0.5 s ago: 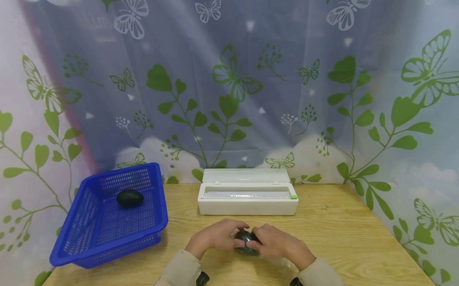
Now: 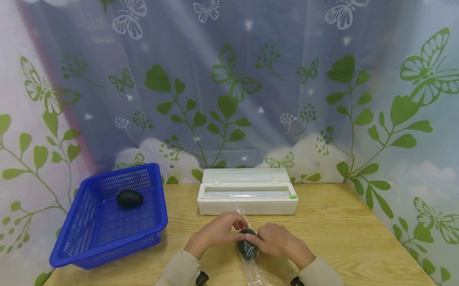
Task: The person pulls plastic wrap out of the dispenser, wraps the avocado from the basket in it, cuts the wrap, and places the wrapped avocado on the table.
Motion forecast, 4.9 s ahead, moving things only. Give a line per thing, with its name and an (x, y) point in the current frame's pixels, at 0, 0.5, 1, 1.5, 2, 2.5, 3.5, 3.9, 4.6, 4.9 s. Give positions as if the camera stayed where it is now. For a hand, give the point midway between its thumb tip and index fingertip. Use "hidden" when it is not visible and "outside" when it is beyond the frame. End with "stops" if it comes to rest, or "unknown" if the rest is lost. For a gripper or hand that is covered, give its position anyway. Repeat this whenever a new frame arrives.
dark avocado in clear plastic wrap: (247, 244) (249, 247) (249, 248) (248, 253) (246, 238) (246, 228) (244, 221) (243, 220) (243, 236) (242, 245)
left hand: (246, 228) (246, 230) (248, 233) (245, 240) (243, 227) (245, 221) (244, 214) (240, 205) (244, 221) (243, 229)
right hand: (254, 236) (247, 227) (248, 234) (247, 239) (245, 228) (245, 224) (246, 217) (246, 214) (245, 222) (246, 231)

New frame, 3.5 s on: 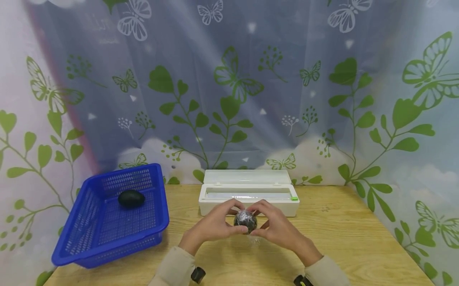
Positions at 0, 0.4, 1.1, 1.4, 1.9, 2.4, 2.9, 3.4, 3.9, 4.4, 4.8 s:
dark avocado in clear plastic wrap: (245, 222) (244, 221) (245, 237) (243, 246) (242, 248) (243, 249) (243, 249) (242, 249) (242, 250) stops
left hand: (246, 215) (242, 206) (245, 222) (244, 230) (241, 225) (245, 218) (243, 216) (243, 229) (244, 229) (242, 231) (238, 235)
right hand: (247, 218) (247, 215) (246, 224) (247, 232) (248, 234) (250, 222) (251, 214) (246, 228) (248, 232) (247, 228) (246, 237)

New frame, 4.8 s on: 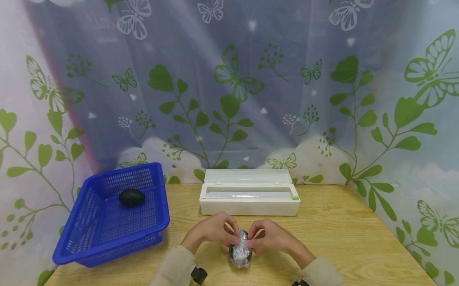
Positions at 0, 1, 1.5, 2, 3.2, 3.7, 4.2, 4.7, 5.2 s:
dark avocado in clear plastic wrap: (240, 250) (241, 251) (242, 250) (241, 249) (258, 234) (281, 230) (304, 230) (327, 231) (342, 235)
left hand: (239, 234) (242, 237) (241, 235) (240, 234) (256, 219) (274, 219) (295, 219) (314, 222) (330, 228)
right hand: (247, 236) (243, 236) (244, 236) (244, 236) (260, 221) (283, 219) (305, 218) (324, 217) (339, 221)

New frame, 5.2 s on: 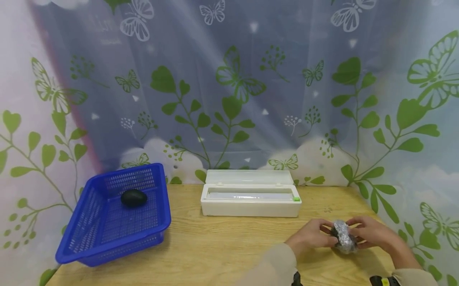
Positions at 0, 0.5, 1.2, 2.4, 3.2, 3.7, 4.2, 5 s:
left hand: (332, 230) (322, 224) (283, 219) (220, 189) (217, 184) (216, 182) (215, 181) (212, 179)
right hand: (341, 223) (343, 222) (343, 211) (282, 194) (274, 192) (273, 195) (278, 192) (280, 184)

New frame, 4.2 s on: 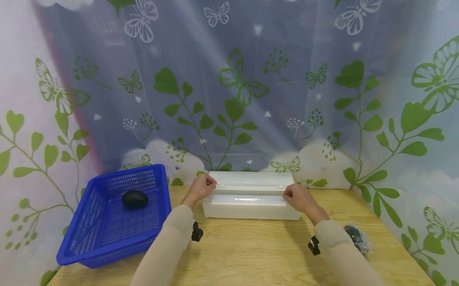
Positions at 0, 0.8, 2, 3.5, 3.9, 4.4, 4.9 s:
clear plastic wrap sheet: (250, 195) (249, 192) (250, 186) (251, 180) (251, 177) (251, 174) (251, 170)
left hand: (217, 183) (214, 181) (213, 175) (211, 163) (210, 158) (208, 154) (207, 147)
right hand: (280, 194) (282, 186) (284, 179) (288, 165) (290, 160) (290, 155) (293, 149)

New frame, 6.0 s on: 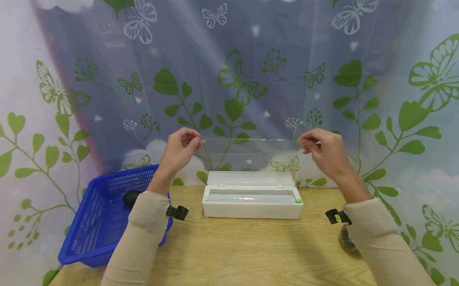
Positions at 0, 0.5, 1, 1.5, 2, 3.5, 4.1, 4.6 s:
clear plastic wrap sheet: (251, 165) (251, 164) (251, 167) (252, 175) (252, 195) (249, 251) stops
left hand: (202, 139) (200, 135) (200, 140) (201, 155) (205, 181) (201, 273) (205, 269) (203, 229)
right hand: (297, 142) (300, 138) (301, 148) (305, 162) (299, 190) (291, 279) (292, 283) (286, 219)

